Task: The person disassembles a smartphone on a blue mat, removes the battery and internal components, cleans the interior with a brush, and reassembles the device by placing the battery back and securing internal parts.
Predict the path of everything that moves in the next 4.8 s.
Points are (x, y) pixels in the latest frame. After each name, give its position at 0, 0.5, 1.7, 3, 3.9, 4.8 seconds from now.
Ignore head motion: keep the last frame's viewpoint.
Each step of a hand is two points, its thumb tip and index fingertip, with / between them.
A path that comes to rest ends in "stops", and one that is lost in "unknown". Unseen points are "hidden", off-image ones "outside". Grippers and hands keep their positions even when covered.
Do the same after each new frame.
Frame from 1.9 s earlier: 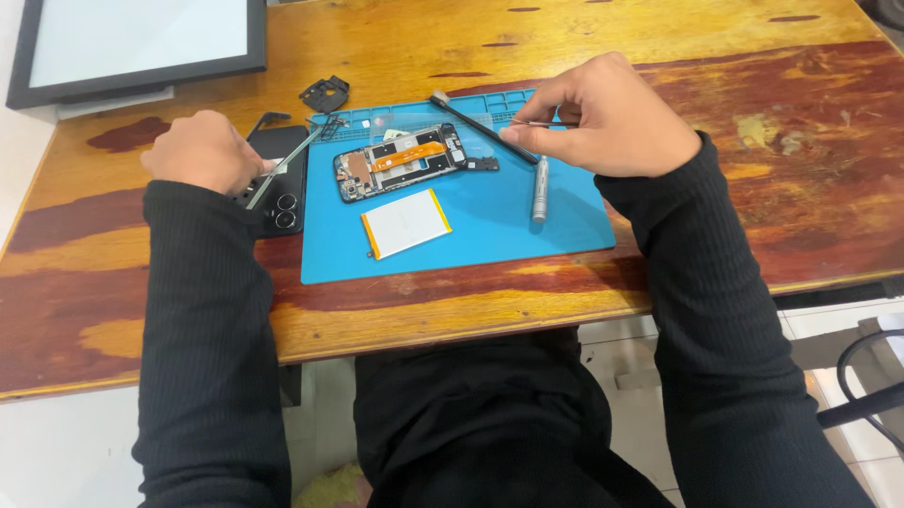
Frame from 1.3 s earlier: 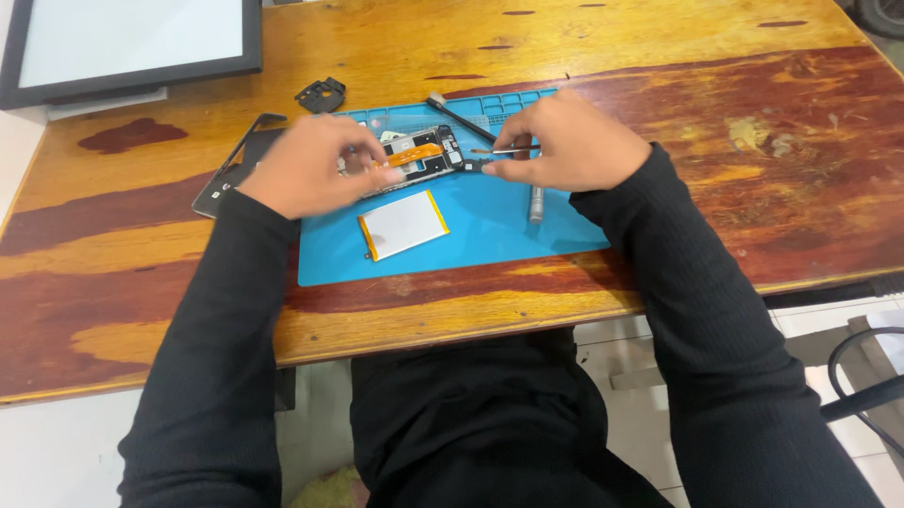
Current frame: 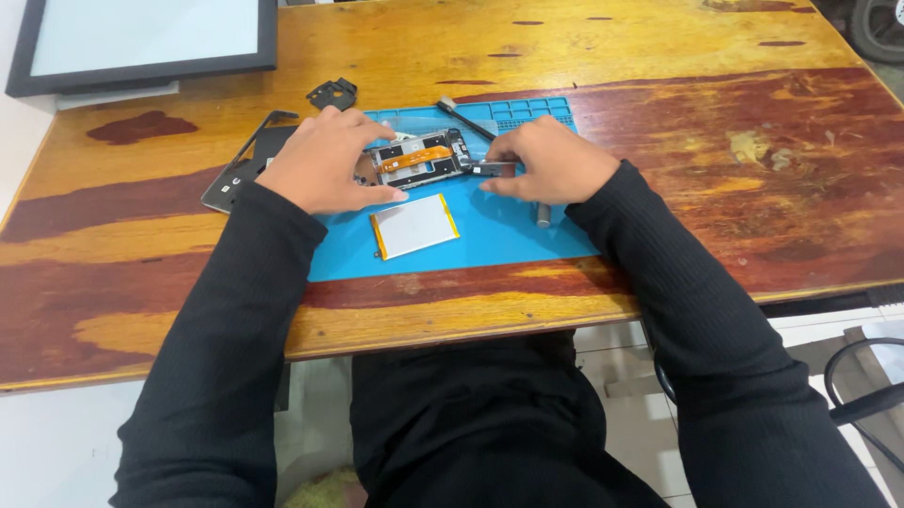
opened phone chassis with orange flex cable: (411, 162) (415, 170) (379, 125) (442, 225) (436, 228) (429, 226)
white battery with yellow edges: (415, 226) (415, 226) (419, 233) (596, 118) hidden (584, 126)
thin metal pry tool: (494, 164) (501, 152) (447, 227) (583, 118) (569, 108) (510, 143)
left hand: (398, 201)/(386, 135) (392, 204)/(381, 143) (357, 164)/(317, 124) (411, 255)/(399, 211) (407, 260)/(415, 200) (463, 268)/(474, 196)
right hand: (489, 189)/(497, 166) (490, 178)/(497, 154) (432, 263)/(425, 206) (576, 127)/(630, 110) (556, 117)/(562, 102) (495, 158)/(497, 168)

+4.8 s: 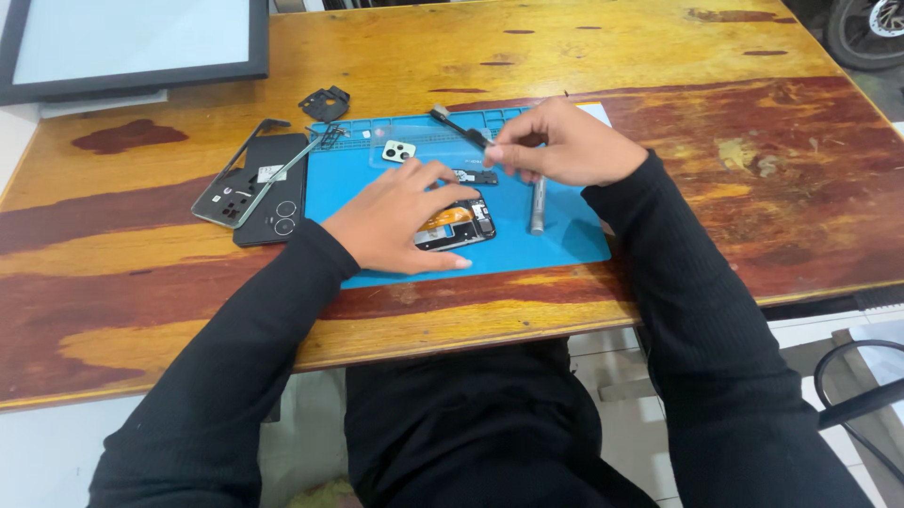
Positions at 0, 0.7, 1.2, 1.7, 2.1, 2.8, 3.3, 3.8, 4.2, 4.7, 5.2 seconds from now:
opened phone chassis with orange flex cable: (432, 227) (438, 230) (436, 230) (435, 231) (435, 230) (440, 232) (436, 231) (427, 234) (422, 231) (412, 246) (429, 240)
thin metal pry tool: (508, 144) (504, 146) (495, 165) (495, 164) (493, 168) (440, 209) (482, 150) (488, 194) (502, 169) (529, 138) (508, 145)
left hand: (464, 269)/(474, 197) (466, 258)/(475, 213) (463, 259)/(474, 214) (463, 258)/(474, 213) (462, 258)/(473, 214) (460, 258)/(453, 213) (458, 266)/(452, 188) (389, 279)/(381, 215) (412, 280)/(368, 212) (415, 249)/(384, 178) (446, 289)/(393, 217)
right hand: (494, 159)/(496, 169) (488, 154)/(495, 165) (485, 156)/(497, 168) (484, 156)/(493, 172) (482, 163)/(490, 172) (434, 203)/(443, 197) (459, 167)/(485, 169) (486, 221)/(502, 220) (502, 192)/(509, 182) (509, 158)/(520, 140) (507, 156)/(515, 148)

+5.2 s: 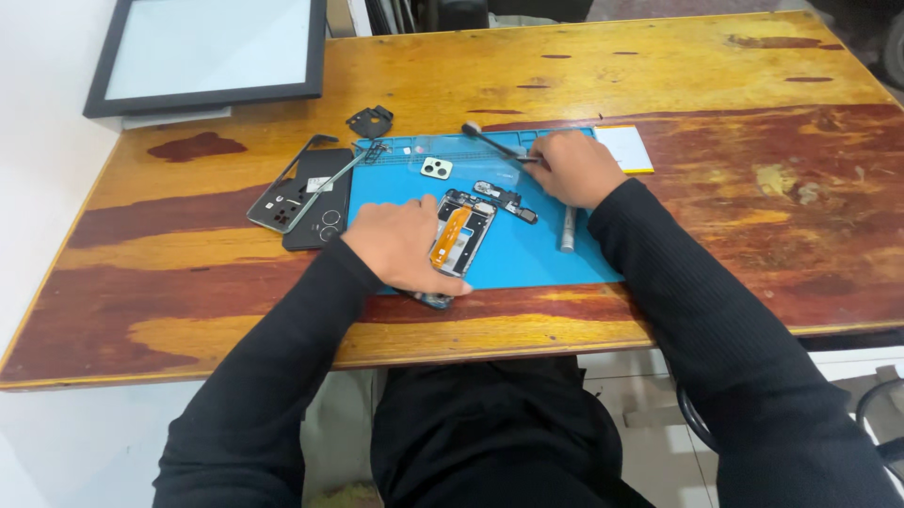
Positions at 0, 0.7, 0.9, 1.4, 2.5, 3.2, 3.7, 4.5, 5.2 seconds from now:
opened phone chassis with orange flex cable: (451, 247) (435, 251) (434, 250) (434, 250) (434, 252) (433, 254) (437, 252) (426, 257) (427, 257)
thin metal pry tool: (531, 159) (524, 195) (529, 185) (546, 179) (539, 168) (546, 158) (585, 120) (509, 195) (509, 211)
black cleaning brush: (508, 154) (472, 236) (474, 232) (494, 228) (499, 204) (495, 193) (524, 145) (464, 215) (461, 236)
left hand: (465, 295)/(418, 224) (401, 297)/(407, 224) (400, 298)/(409, 227) (400, 297)/(408, 226) (406, 273)/(415, 228) (423, 263)/(419, 248) (455, 216)/(467, 211) (442, 212)/(447, 194) (413, 227)/(417, 223)
right hand: (530, 169)/(538, 163) (499, 225)/(533, 226) (509, 216)/(541, 224) (518, 217)/(556, 216) (514, 197)/(553, 198) (519, 181)/(563, 192) (557, 135)/(587, 157) (490, 220)/(511, 221) (482, 238)/(513, 249)

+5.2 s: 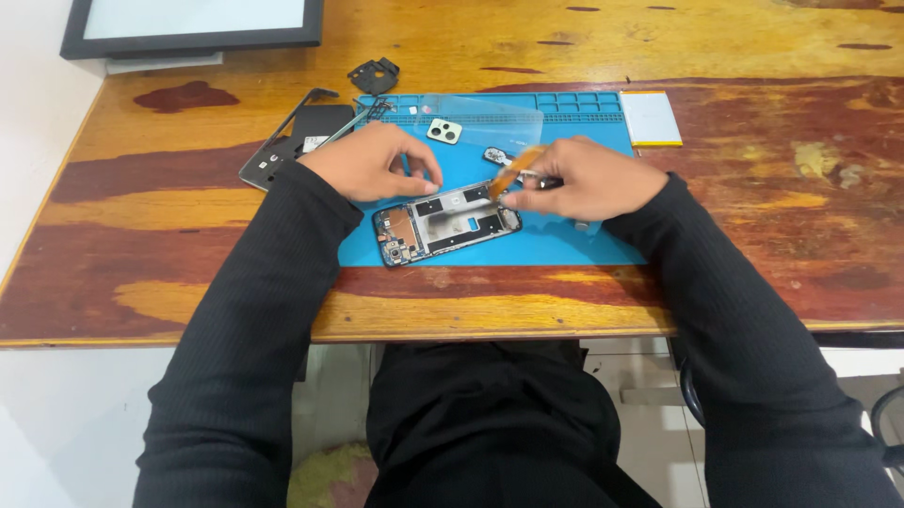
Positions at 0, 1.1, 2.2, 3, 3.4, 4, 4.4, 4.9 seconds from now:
thin metal pry tool: (540, 176) (527, 175) (569, 163) (544, 173) (531, 166) (552, 156) (539, 162) (529, 174)
black cleaning brush: (487, 207) (481, 207) (516, 210) (508, 203) (488, 193) (508, 193) (493, 191) (482, 206)
left hand: (433, 192)/(437, 187) (433, 193)/(435, 190) (462, 206)/(434, 205) (472, 160)/(495, 187) (464, 160)/(487, 186) (464, 151)/(487, 185) stops
right hand: (508, 207)/(541, 219) (510, 207)/(539, 216) (544, 208)/(573, 213) (520, 210)/(558, 215) (508, 200)/(537, 208) (530, 196)/(566, 197) (520, 196)/(551, 206) (512, 209)/(544, 210)

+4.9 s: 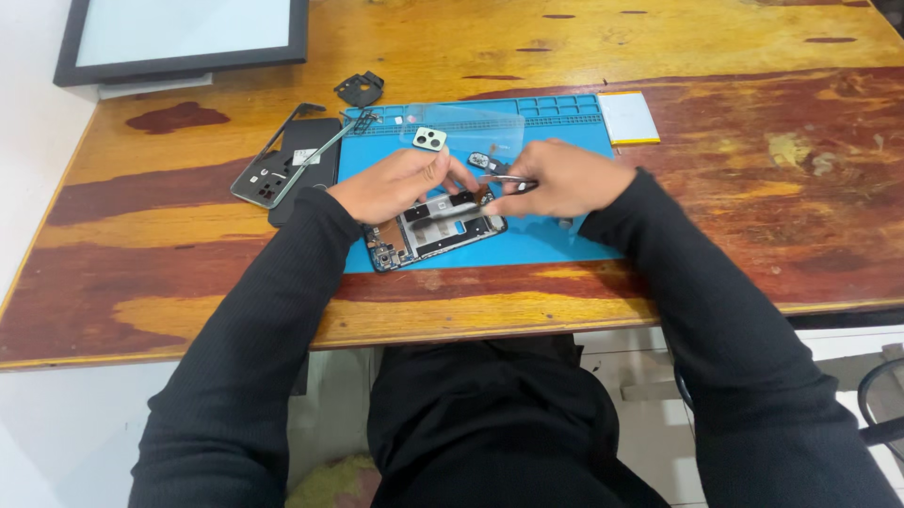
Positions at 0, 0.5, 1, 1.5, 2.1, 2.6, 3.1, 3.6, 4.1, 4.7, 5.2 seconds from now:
thin metal pry tool: (508, 178) (535, 160) (597, 142) (567, 127) (538, 149) (510, 196) (512, 198) (520, 190) (518, 192) (574, 135) (585, 134)
black cleaning brush: (466, 210) (491, 199) (550, 195) (526, 139) (512, 154) (500, 156) (500, 156) (500, 156) (500, 156) (529, 158) (532, 164)
left hand: (446, 158)/(473, 191) (450, 161)/(472, 191) (448, 215)/(462, 189) (457, 249)/(465, 200) (467, 246)/(453, 200) (470, 269)/(451, 202) (469, 273)/(449, 200) (470, 274)/(453, 195) (469, 271)/(456, 197) (446, 226)/(464, 202) (459, 236)/(467, 215)
right hand: (495, 212)/(525, 211) (513, 201)/(546, 207) (583, 190)/(600, 188) (549, 151)/(571, 147) (539, 162)/(544, 163) (507, 209)/(491, 207) (512, 215)/(467, 211) (514, 208)/(478, 204) (512, 208)/(477, 204) (566, 174)/(573, 156) (576, 157)/(582, 161)

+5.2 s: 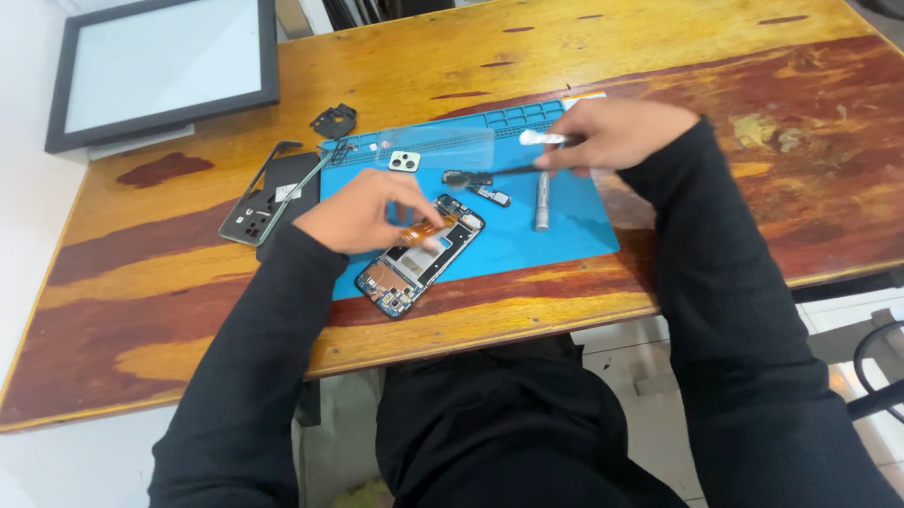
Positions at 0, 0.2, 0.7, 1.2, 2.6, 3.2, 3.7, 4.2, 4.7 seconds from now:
opened phone chassis with orange flex cable: (420, 257) (427, 254) (420, 255) (418, 255) (431, 250) (439, 246) (434, 244) stops
white battery with yellow edges: (583, 103) (583, 103) (583, 103) (583, 103) (583, 103) (583, 103) (599, 145) (573, 121) (572, 121)
thin metal pry tool: (551, 138) (525, 164) (517, 179) (519, 171) (544, 143) (522, 154) (572, 88) stops
black cleaning brush: (504, 172) (492, 198) (484, 203) (479, 204) (497, 186) (486, 195) (539, 98) stops
left hand: (435, 250)/(443, 228) (420, 277)/(436, 236) (425, 261)/(431, 239) (404, 266)/(388, 228) (423, 294)/(412, 221) (411, 301)/(425, 192) (423, 287)/(412, 201) (440, 281)/(410, 208) (440, 278)/(408, 208)
right hand: (544, 161)/(552, 164) (519, 194)/(535, 194) (510, 203)/(529, 202) (506, 205)/(526, 208) (534, 181)/(548, 179) (504, 182)/(538, 183) (555, 94)/(584, 125) (551, 87)/(576, 121) (554, 90)/(576, 118)

